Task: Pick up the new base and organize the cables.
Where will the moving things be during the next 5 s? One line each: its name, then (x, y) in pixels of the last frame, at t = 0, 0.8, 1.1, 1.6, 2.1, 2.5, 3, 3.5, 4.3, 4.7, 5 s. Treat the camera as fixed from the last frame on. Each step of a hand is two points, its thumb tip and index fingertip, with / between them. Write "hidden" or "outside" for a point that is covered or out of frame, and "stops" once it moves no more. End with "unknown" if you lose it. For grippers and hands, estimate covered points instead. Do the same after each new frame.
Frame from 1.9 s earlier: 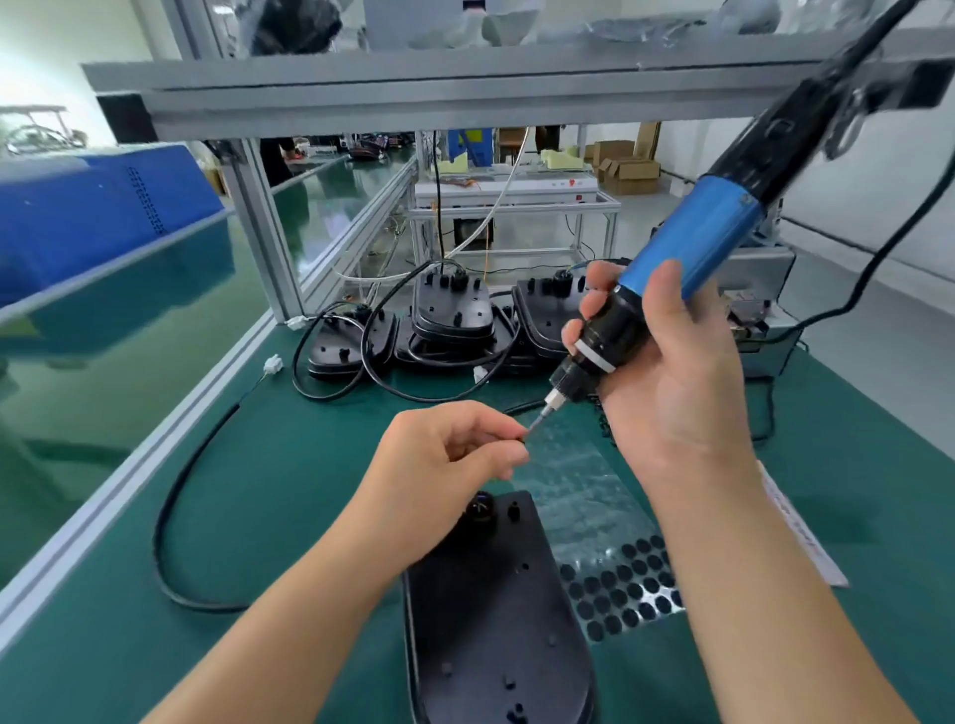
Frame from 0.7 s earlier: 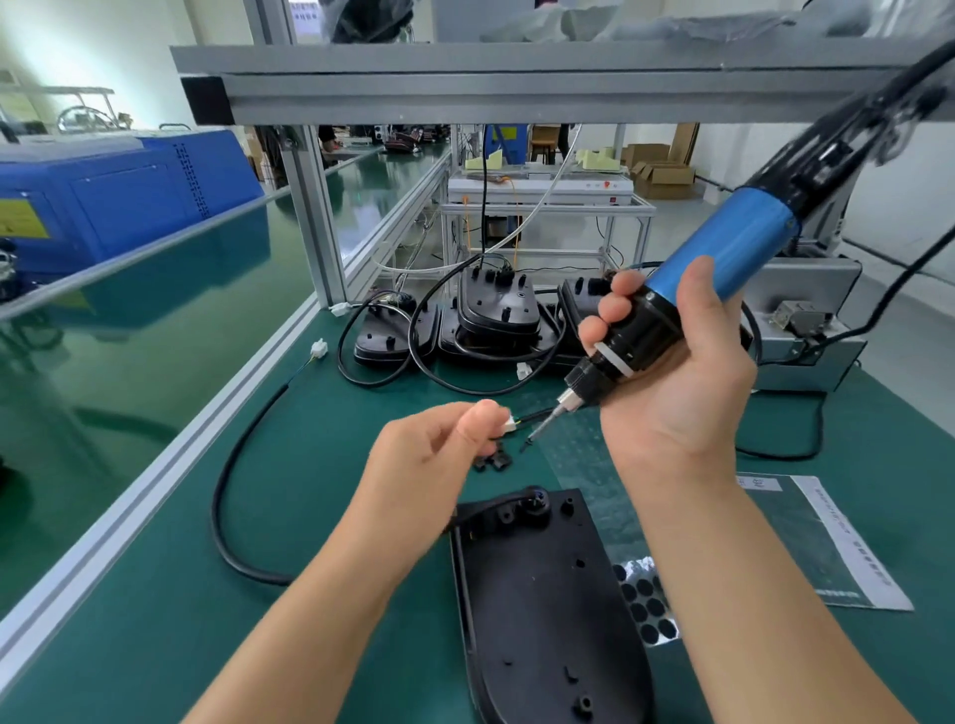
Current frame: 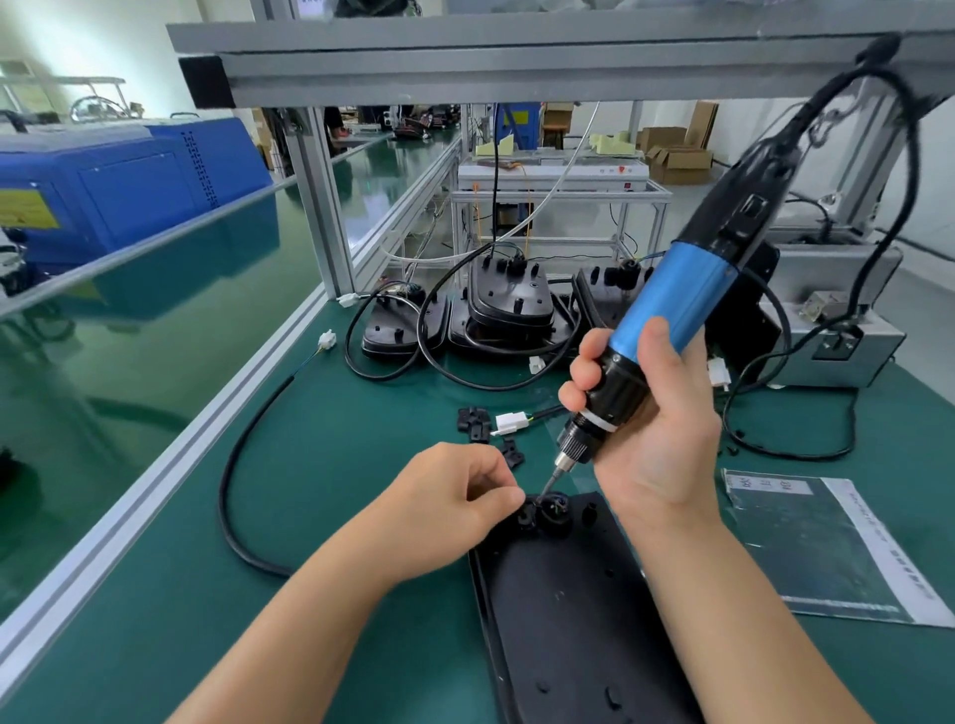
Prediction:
blue and black electric screwdriver: (679, 296) (688, 300) (695, 301) (682, 312) (621, 313) (590, 296) (558, 309) (557, 313) (563, 306) (567, 307) (750, 303)
small black screw: (536, 505) (543, 513) (549, 509) (540, 514) (534, 511) (526, 504) (532, 506) (532, 505) (529, 514) (533, 518) (509, 513)
left hand: (519, 488)/(510, 507) (526, 506)/(528, 508) (540, 494)/(541, 503) (536, 498)/(528, 510) (538, 496)/(524, 511) (533, 494)/(525, 515) (545, 495)/(534, 519) (548, 499)/(516, 515) (533, 495)/(525, 515) (532, 494)/(523, 516) (502, 489)/(501, 509)
right hand: (637, 319)/(628, 312) (633, 334)/(626, 303) (640, 336)/(630, 309) (625, 349)/(623, 318) (573, 346)/(574, 310) (593, 304)/(532, 297) (558, 314)/(495, 315) (557, 324)/(499, 318) (562, 325)/(470, 303) (564, 326)/(469, 282) (733, 290)/(708, 278)

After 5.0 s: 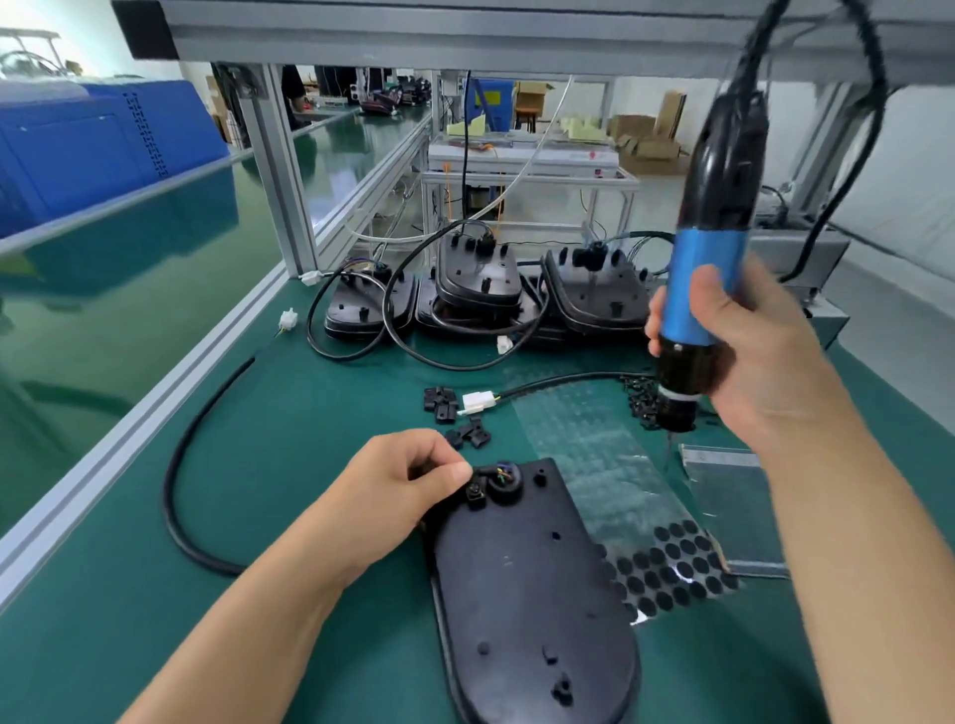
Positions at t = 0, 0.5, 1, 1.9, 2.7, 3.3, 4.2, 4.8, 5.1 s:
blue and black electric screwdriver: (707, 276) (809, 350) (824, 359) stops
clear sheet of black round stickers: (634, 522) (634, 522) (638, 528) (644, 500) (639, 501) (618, 492) (554, 443) stops
left hand: (466, 466)/(465, 485) (432, 454)/(447, 449) (662, 615)/(576, 521) (608, 480)/(617, 474) (601, 465)/(609, 461) (592, 469)/(594, 475) (450, 428)/(462, 409) (445, 429)/(464, 431) (446, 428)/(457, 447)
right hand: (692, 264)/(669, 254) (801, 326)/(787, 332) (643, 514)/(625, 486) (618, 465)/(615, 461) (610, 462)/(610, 463) (619, 468)/(619, 480) (509, 514)/(507, 522) (512, 519)/(513, 531) (510, 522)/(519, 486)

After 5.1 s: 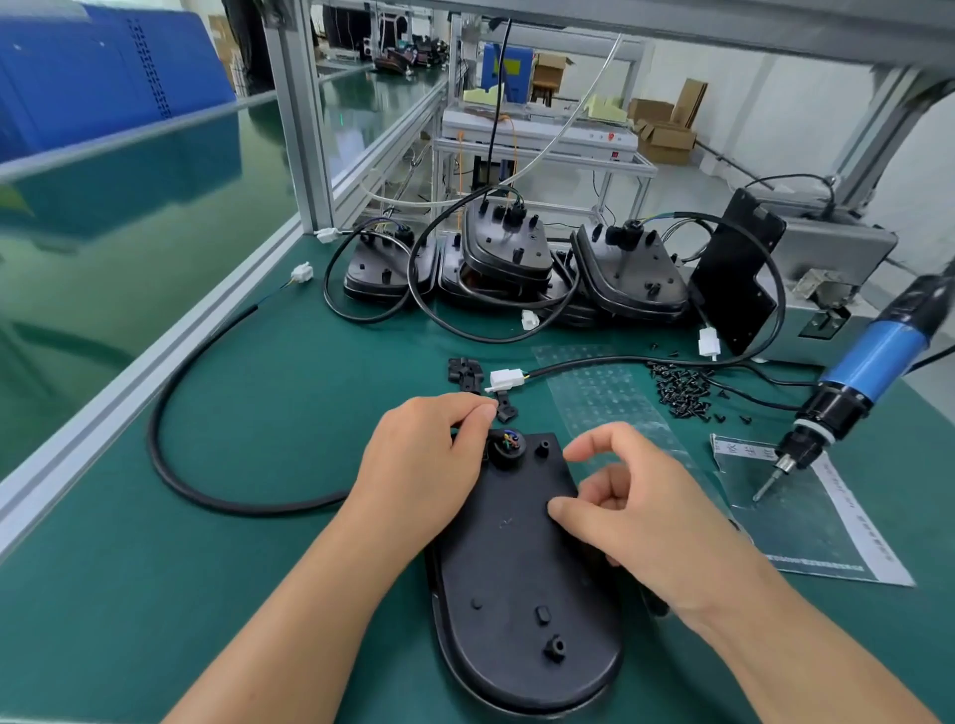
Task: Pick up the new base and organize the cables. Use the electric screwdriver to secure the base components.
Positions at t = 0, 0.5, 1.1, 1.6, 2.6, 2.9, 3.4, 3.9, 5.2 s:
black plastic base: (522, 567) (522, 567) (522, 567) (522, 567) (484, 513) (332, 431) outside outside outside
black cable with white connector: (154, 445) (154, 445) (220, 522) (508, 381) (482, 541) (358, 443) outside outside outside
left hand: (483, 399)/(490, 420) (488, 401)/(496, 407) (185, 385)/(189, 367) (516, 204)/(529, 191) (451, 481)/(454, 437) (336, 452)/(317, 404) outside outside (474, 213)/(441, 246)
right hand: (546, 500)/(559, 464) (552, 491)/(562, 464) (566, 481)/(567, 491) (511, 604)/(416, 463) (535, 459)/(548, 377) (416, 384)/(403, 350) (387, 454)/(363, 458) (380, 455)/(362, 462) (463, 359)/(448, 356)

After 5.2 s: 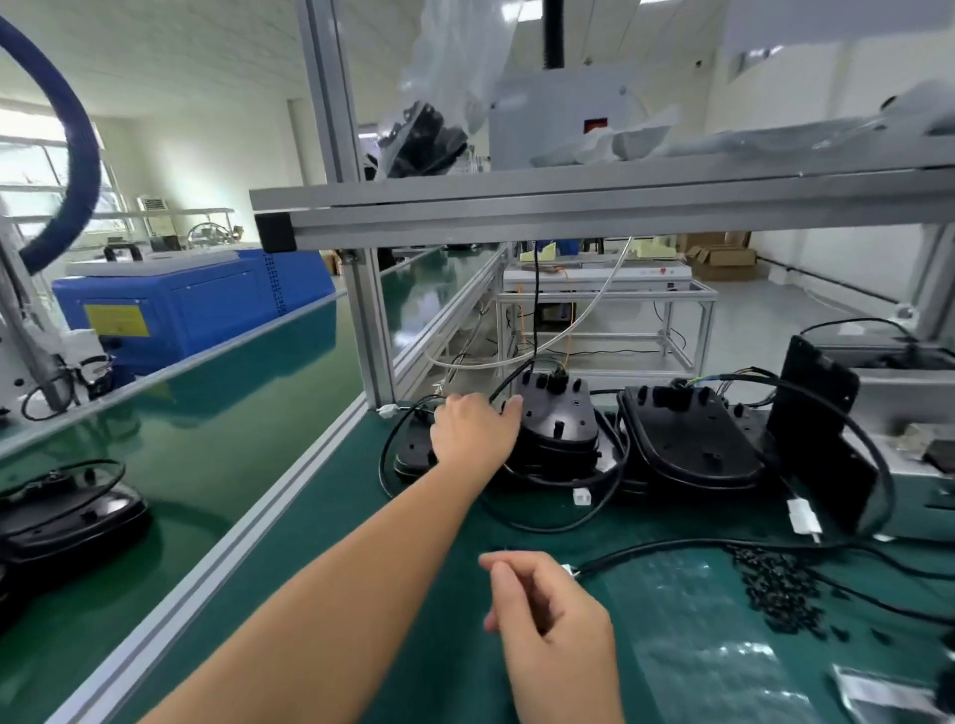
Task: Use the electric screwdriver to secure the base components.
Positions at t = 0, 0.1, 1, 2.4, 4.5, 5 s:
black plastic base: (555, 411) (555, 411) (490, 436) outside stops
black cable with white connector: (500, 515) (500, 515) (392, 416) (339, 621) outside (290, 709)
left hand: (510, 392)/(483, 422) (529, 386)/(490, 412) (446, 417)/(473, 446) (410, 502)/(432, 500) (397, 480)/(391, 497) (467, 555)/(516, 543)
right hand: (492, 573)/(469, 578) (500, 567)/(478, 575) (557, 506)/(549, 481) (637, 703)/(660, 578) (434, 635)/(383, 607) (620, 666)/(570, 659)

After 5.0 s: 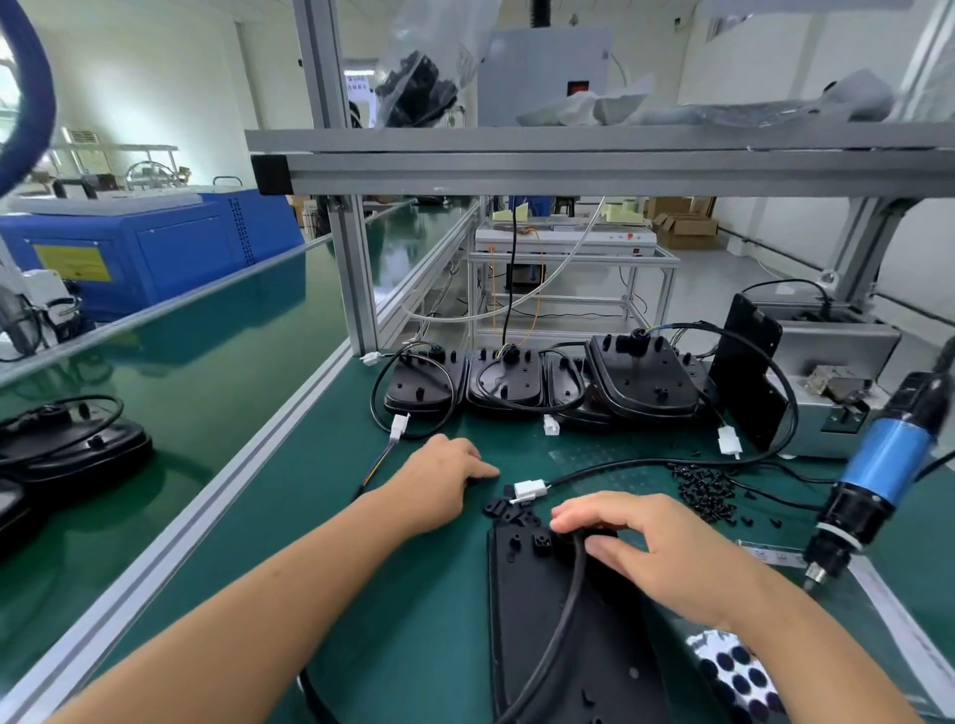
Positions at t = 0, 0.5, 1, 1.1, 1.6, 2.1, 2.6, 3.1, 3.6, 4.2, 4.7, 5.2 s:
black cable with white connector: (307, 687) (307, 687) (307, 687) (307, 687) (307, 687) outside (336, 717) (257, 573) (254, 575) (266, 564) stops
small black cable clamp: hidden (509, 475) (515, 492) (517, 492) (499, 500) (545, 555) (551, 564) (539, 565) (536, 568) hidden hidden hidden
left hand: (454, 473)/(496, 464) (520, 462)/(509, 472) (511, 489)/(515, 490) (510, 498)/(513, 490) (494, 497)/(495, 492) (536, 551)/(540, 546) (548, 553)/(548, 558) (538, 541)/(540, 559) (521, 565)/(529, 564) (709, 482)/(721, 487) (690, 478)/(713, 489) (698, 467)/(712, 487)
right hand: (581, 536)/(544, 528) (555, 501)/(532, 468) (514, 483)/(518, 476) (515, 476)/(521, 475) (563, 524)/(535, 527) (553, 564)/(548, 560) (554, 557)/(551, 559) (545, 547)/(551, 550) (546, 552)/(536, 552) (629, 524)/(618, 536) (633, 526)/(628, 537) (637, 524)/(642, 540)

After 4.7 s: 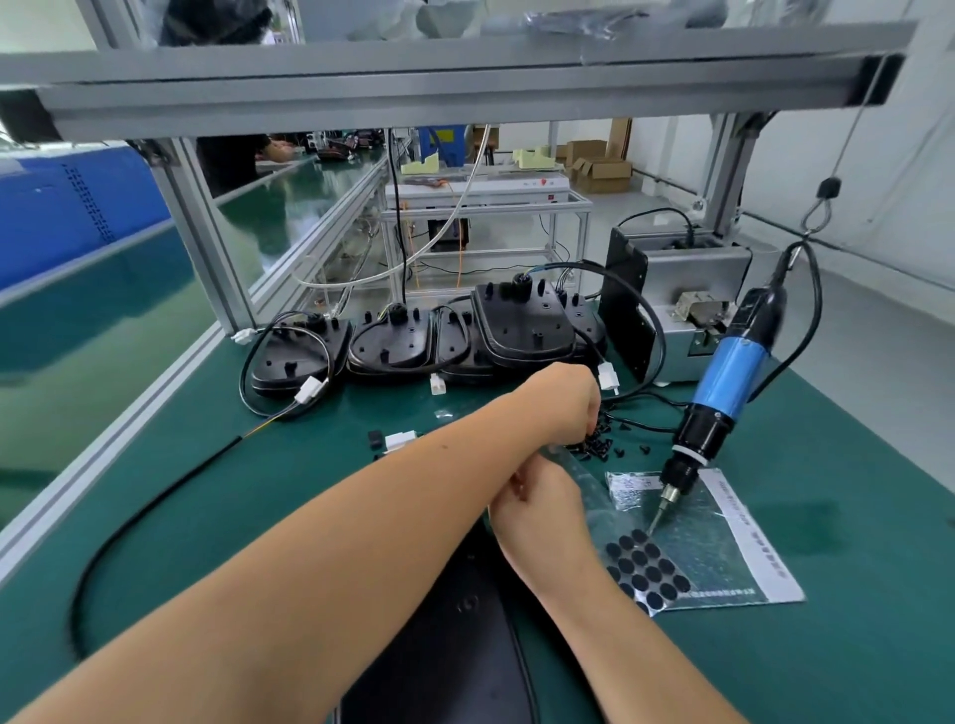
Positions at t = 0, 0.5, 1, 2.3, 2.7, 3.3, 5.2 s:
blue and black electric screwdriver: (730, 376) (730, 376) (730, 376) (730, 376) (730, 376) (711, 307) (662, 302)
small black screw: hidden hidden hidden (385, 514) (381, 496) (420, 496) (423, 535)
left hand: (566, 419)/(589, 426) (572, 408)/(586, 425) (584, 433)/(581, 428) (385, 503)/(392, 497) (377, 482)/(383, 481) (422, 489)/(436, 484) (426, 550)/(440, 517)
right hand: (503, 477)/(491, 490) (506, 474)/(503, 492) (503, 479)/(496, 497) (400, 532)/(387, 532) (735, 387)/(755, 381) (643, 306)/(643, 313) (675, 308)/(601, 267)

